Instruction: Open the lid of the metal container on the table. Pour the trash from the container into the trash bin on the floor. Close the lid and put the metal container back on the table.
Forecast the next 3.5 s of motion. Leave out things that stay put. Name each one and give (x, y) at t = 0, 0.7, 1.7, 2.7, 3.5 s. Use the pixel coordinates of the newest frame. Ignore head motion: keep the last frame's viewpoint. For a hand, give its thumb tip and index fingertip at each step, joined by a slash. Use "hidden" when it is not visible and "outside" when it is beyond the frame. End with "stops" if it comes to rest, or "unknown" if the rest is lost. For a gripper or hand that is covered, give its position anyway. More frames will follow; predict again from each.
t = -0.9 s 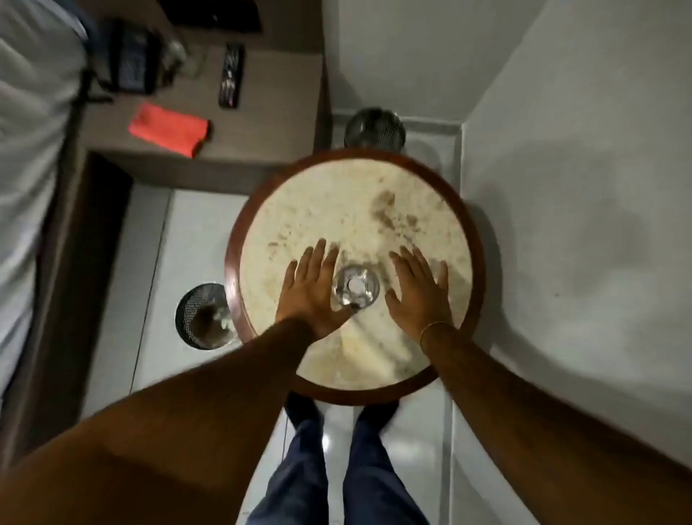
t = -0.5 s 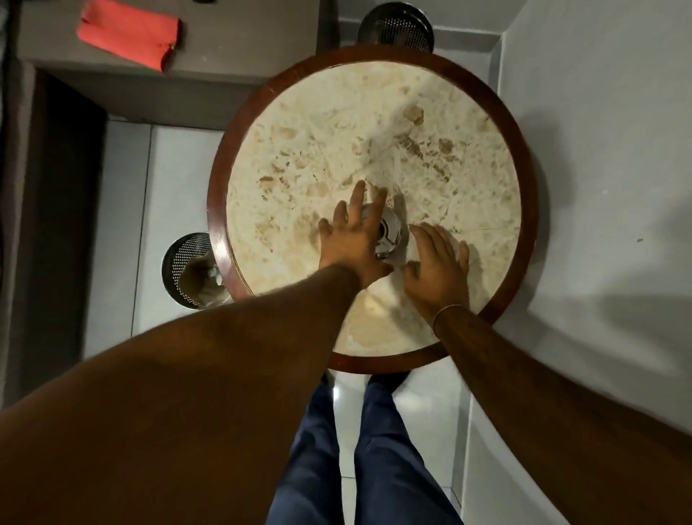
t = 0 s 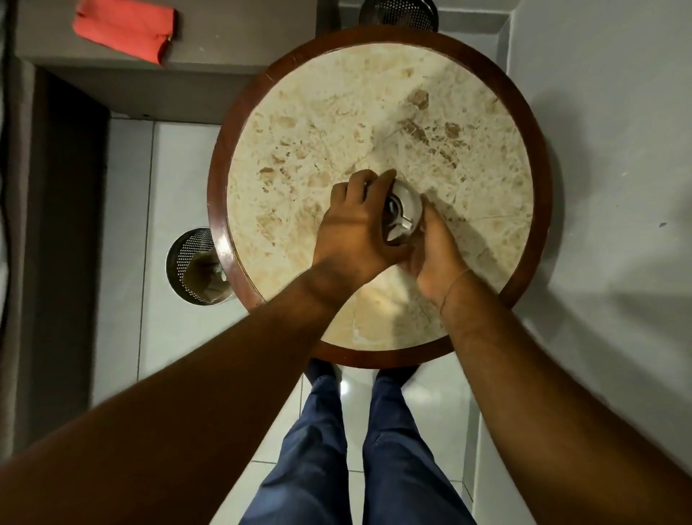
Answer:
round steel ashtray lid with center hole: (393, 209) (266, 240) (124, 384) (115, 333) (303, 239)
small round steel ashtray bowl: (398, 215) (365, 228) (135, 288) (95, 272) (309, 241)
left hand: (408, 242)/(384, 173) (317, 259)/(250, 196) (162, 377)/(112, 364) (153, 329)/(115, 309) (340, 277)/(313, 198)
right hand: (414, 198)/(384, 208) (395, 186)/(346, 210) (151, 294)/(163, 255) (97, 247)/(130, 232) (337, 197)/(307, 218)

